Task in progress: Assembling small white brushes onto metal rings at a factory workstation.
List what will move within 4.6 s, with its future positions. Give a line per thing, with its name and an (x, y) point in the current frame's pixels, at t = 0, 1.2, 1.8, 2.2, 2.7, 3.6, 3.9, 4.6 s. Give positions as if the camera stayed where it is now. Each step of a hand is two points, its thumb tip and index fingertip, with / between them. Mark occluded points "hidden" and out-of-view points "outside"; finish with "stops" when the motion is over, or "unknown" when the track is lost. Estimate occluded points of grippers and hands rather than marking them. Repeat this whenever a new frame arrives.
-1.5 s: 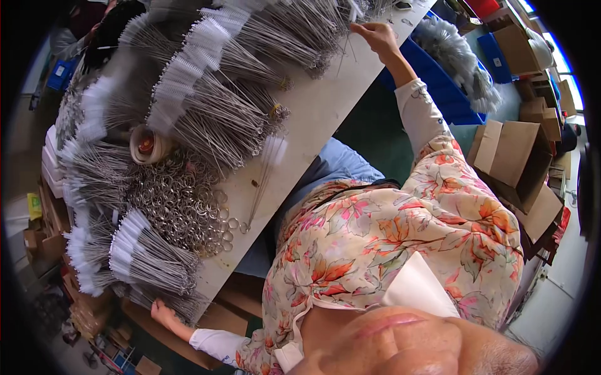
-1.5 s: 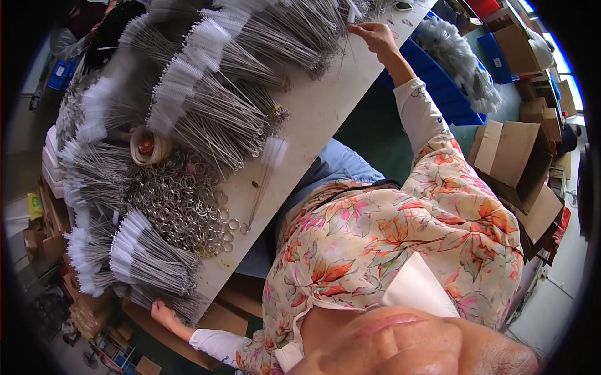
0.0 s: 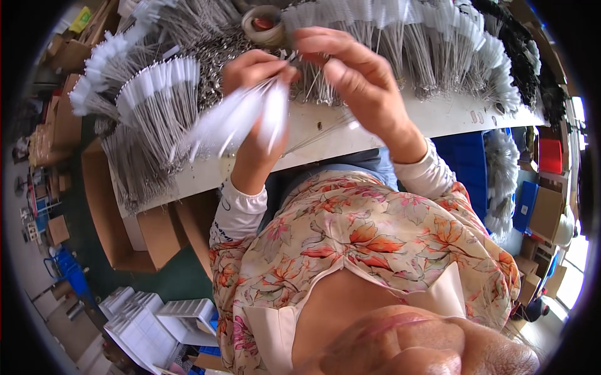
white wire brushes on a metal ring: (321, 134) (321, 134) (331, 135) (284, 136) (283, 125) (281, 139) (260, 177) (232, 215)
bunch of white wire brushes: (249, 105) (385, 133) (343, 131) (293, 138) (279, 120) (281, 140) (259, 179) (231, 217)
left hand: (287, 71)/(280, 60) (296, 151)/(287, 143) (263, 146)/(267, 135) (263, 136)/(271, 118) (260, 120)/(254, 93) (246, 122)/(250, 111) (229, 156)/(233, 142) (215, 194)/(219, 194)
right hand: (328, 69)/(304, 47) (368, 138)/(363, 137) (294, 154)/(289, 149) (296, 138)/(290, 143) (282, 111)/(276, 111) (280, 124)/(271, 119) (259, 150)/(252, 146) (267, 164)/(262, 161)

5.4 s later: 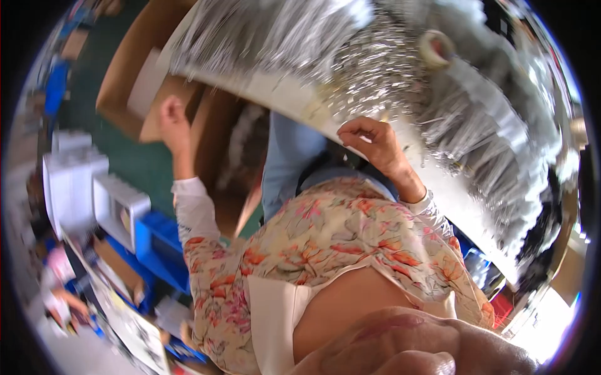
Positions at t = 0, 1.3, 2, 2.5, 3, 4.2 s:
bunch of white wire brushes: hidden hidden outside outside outside (375, 185)
right hand: (346, 139)/(343, 134) (518, 41)/(518, 41) unknown

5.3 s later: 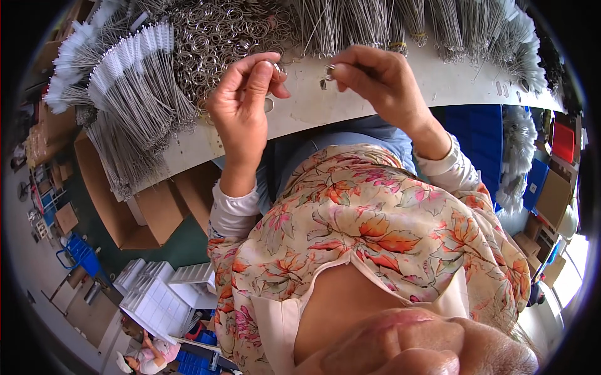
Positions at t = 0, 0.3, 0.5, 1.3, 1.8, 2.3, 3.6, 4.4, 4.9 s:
bunch of white wire brushes: (334, 75) (302, 90) (332, 91) (343, 93) (296, 91) (300, 92) (332, 96) stops
metal ring: (278, 69) (286, 78) (286, 88) (274, 102) (271, 89) (276, 99) (265, 127) stops
bunch of white wire brushes: hidden hidden hidden hidden hidden hidden hidden (105, 144) (61, 145)
left hand: (267, 66)/(274, 58) (278, 75)/(281, 64) (277, 81)/(277, 70) (270, 112)/(264, 86) (265, 101)/(259, 77) (266, 106)/(262, 81) (136, 69)/(133, 75) (117, 147)/(121, 152) (71, 153)/(69, 146)
right hand: (335, 75)/(331, 73) (297, 92)/(291, 88) (297, 99)/(293, 95) (290, 128)/(286, 121) (278, 88)/(276, 90) (278, 95)/(277, 94) outside outside unknown

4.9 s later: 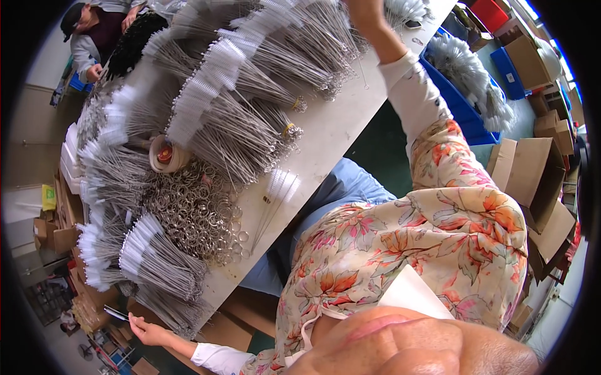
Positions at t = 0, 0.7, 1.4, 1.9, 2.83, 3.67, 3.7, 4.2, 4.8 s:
bunch of white wire brushes: (273, 204) (273, 204) (273, 204) (273, 204) (266, 211) (258, 261) stops
metal ring: (248, 253) (248, 253) hidden hidden (245, 257) (232, 266) (231, 267) (226, 263) (235, 254)
bunch of white wire brushes: (120, 315) (142, 314) (215, 274) (263, 201) (325, 161) (253, 251) (251, 254) (257, 253) (260, 255)
left hand: (132, 319)/(128, 314) (155, 312)/(157, 303) (204, 230)/(196, 230) (239, 242)/(159, 233) (248, 249)/(244, 254) (239, 257)/(221, 251) (238, 256)/(220, 252) (230, 253)/(218, 245) (230, 253)/(229, 245)
right hand: outside outside (221, 202)/(205, 194) (250, 219)/(249, 219) (291, 188)/(286, 188) (241, 247)/(246, 250) (237, 249)/(242, 251) (242, 252)/(243, 249) (245, 239)/(248, 236)

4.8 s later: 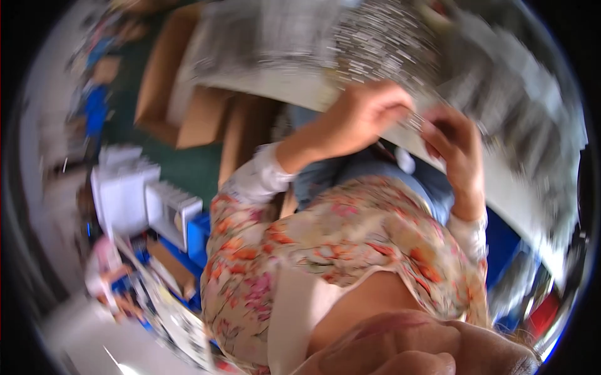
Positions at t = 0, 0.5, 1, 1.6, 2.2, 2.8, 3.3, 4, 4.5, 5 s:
bunch of white wire brushes: (408, 145) (399, 170) (292, 150) (266, 151) hidden hidden hidden hidden hidden hidden
metal ring: (414, 117) (409, 129) (286, 104) (291, 134) hidden hidden hidden hidden hidden hidden
bunch of white wire brushes: (408, 145) (401, 167) (295, 144) (267, 150) hidden hidden hidden hidden hidden hidden
left hand: (406, 108)/(412, 104) (401, 132)/(400, 129) (270, 112)/(287, 102) (290, 134)/(290, 132) (274, 167)/(276, 167) outside outside outside unknown
right hand: (422, 124)/(421, 124) (422, 140)/(419, 132) (306, 124)/(304, 119) (348, 143)/(347, 141) (345, 141)/(342, 140) (511, 34)/(508, 31) outside unknown

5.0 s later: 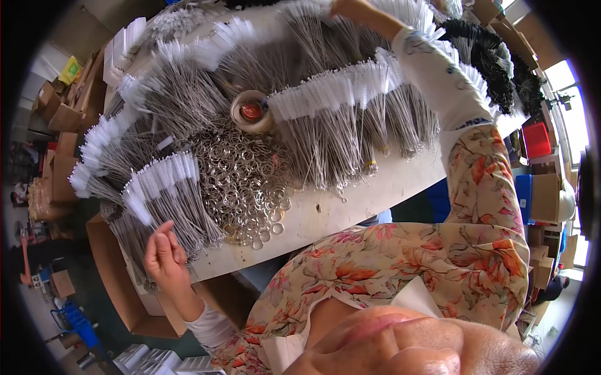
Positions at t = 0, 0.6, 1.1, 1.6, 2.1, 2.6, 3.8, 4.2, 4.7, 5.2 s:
bunch of white wire brushes: (146, 216) (169, 237) (173, 222) (252, 217) (413, 147) (333, 250) (293, 211) (322, 224) (338, 205) (281, 230)
metal ring: hidden hidden hidden hidden hidden hidden (271, 210) (274, 222) (275, 239) (272, 228)
left hand: (156, 240)/(165, 228) (182, 255)/(192, 248) (191, 225)/(202, 214) (276, 181)/(266, 179) (313, 216)/(312, 205) (317, 252)/(315, 246) (257, 208)/(268, 207) (264, 223)/(265, 211) (272, 243)/(266, 228) (269, 234)/(262, 223)
right hand: (331, 20)/(331, 17) (308, 29)/(319, 23) outside (299, 169)/(280, 166) (375, 173)/(375, 175) (323, 248)/(326, 254) (291, 211)/(285, 209) (288, 242)/(282, 240) (291, 248)/(285, 247) (282, 230)/(278, 229)

